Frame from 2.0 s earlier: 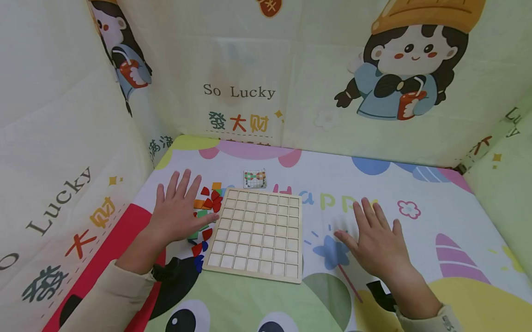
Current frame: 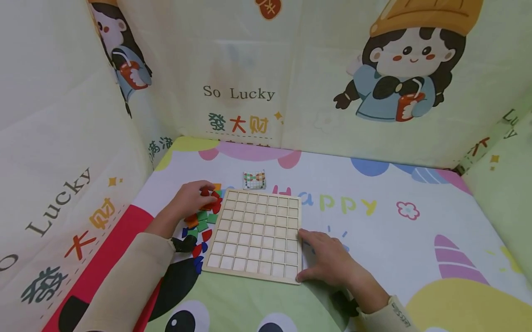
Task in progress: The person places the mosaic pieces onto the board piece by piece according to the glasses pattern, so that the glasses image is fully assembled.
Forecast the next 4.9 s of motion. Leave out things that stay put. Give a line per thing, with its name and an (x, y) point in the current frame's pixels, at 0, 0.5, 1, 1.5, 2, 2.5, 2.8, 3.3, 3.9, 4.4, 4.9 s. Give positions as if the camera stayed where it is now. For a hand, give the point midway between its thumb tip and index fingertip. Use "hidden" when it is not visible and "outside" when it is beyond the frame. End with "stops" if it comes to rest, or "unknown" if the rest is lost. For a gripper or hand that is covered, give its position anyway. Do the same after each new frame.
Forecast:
red quarter-circle mosaic piece: (216, 196) (216, 196) (216, 196) (217, 196) (221, 196) (227, 202) stops
left hand: (213, 195) (215, 195) (216, 195) (217, 196) (221, 197) (228, 203) (229, 205) (231, 205) (230, 204) (218, 199) (213, 196)

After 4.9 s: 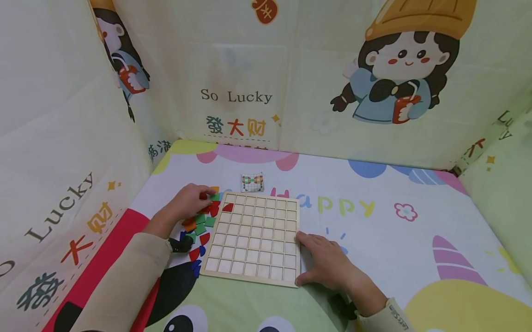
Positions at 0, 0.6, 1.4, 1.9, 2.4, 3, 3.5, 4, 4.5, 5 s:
green square mosaic piece: (215, 196) (215, 196) (214, 197) (217, 195) (226, 199) (234, 207) (238, 208) stops
left hand: (211, 199) (211, 199) (210, 198) (211, 196) (222, 202) (231, 208) (234, 209) (234, 209) (224, 206) (215, 206)

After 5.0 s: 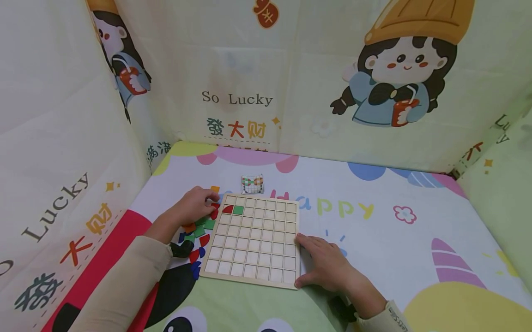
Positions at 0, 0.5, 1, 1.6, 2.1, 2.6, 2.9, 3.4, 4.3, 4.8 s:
red quarter-circle mosaic piece: (214, 205) (214, 205) (213, 204) (212, 204) (212, 204) (213, 203) (221, 201) (235, 207) (248, 211) (248, 212)
left hand: (214, 207) (212, 207) (212, 205) (213, 205) (210, 204) (212, 203) (220, 203) (235, 208) (247, 212) (248, 213)

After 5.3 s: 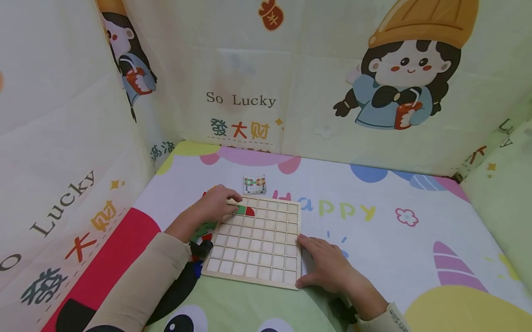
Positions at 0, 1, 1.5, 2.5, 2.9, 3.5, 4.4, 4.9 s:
green square mosaic piece: (202, 220) (202, 220) (202, 220) (202, 220) (202, 219) (204, 215) (222, 218) (227, 217)
left hand: (238, 207) (214, 212) (205, 211) (199, 223) (200, 223) (202, 219) (222, 221) (225, 220)

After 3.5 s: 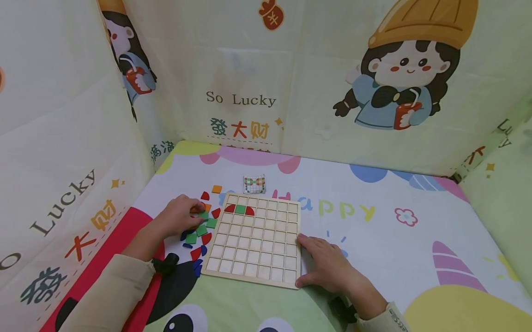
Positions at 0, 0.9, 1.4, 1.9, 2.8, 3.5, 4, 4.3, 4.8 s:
green square mosaic piece: (204, 215) (222, 218) (227, 217) stops
left hand: (202, 219) (222, 220) (225, 219) (227, 219) (211, 219) (211, 222) (210, 225) (210, 226) (211, 222)

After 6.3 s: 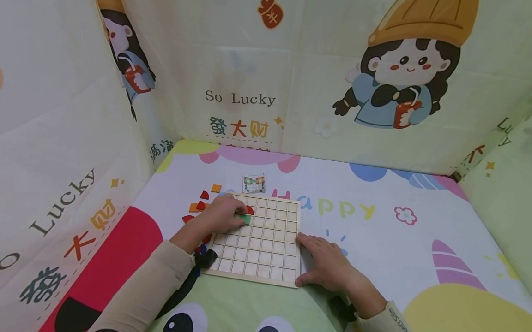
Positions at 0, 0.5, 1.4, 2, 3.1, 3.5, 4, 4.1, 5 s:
left hand: (245, 223) (248, 222) (236, 218) (220, 215) (205, 210) (205, 210) (201, 211) (200, 211) (210, 215)

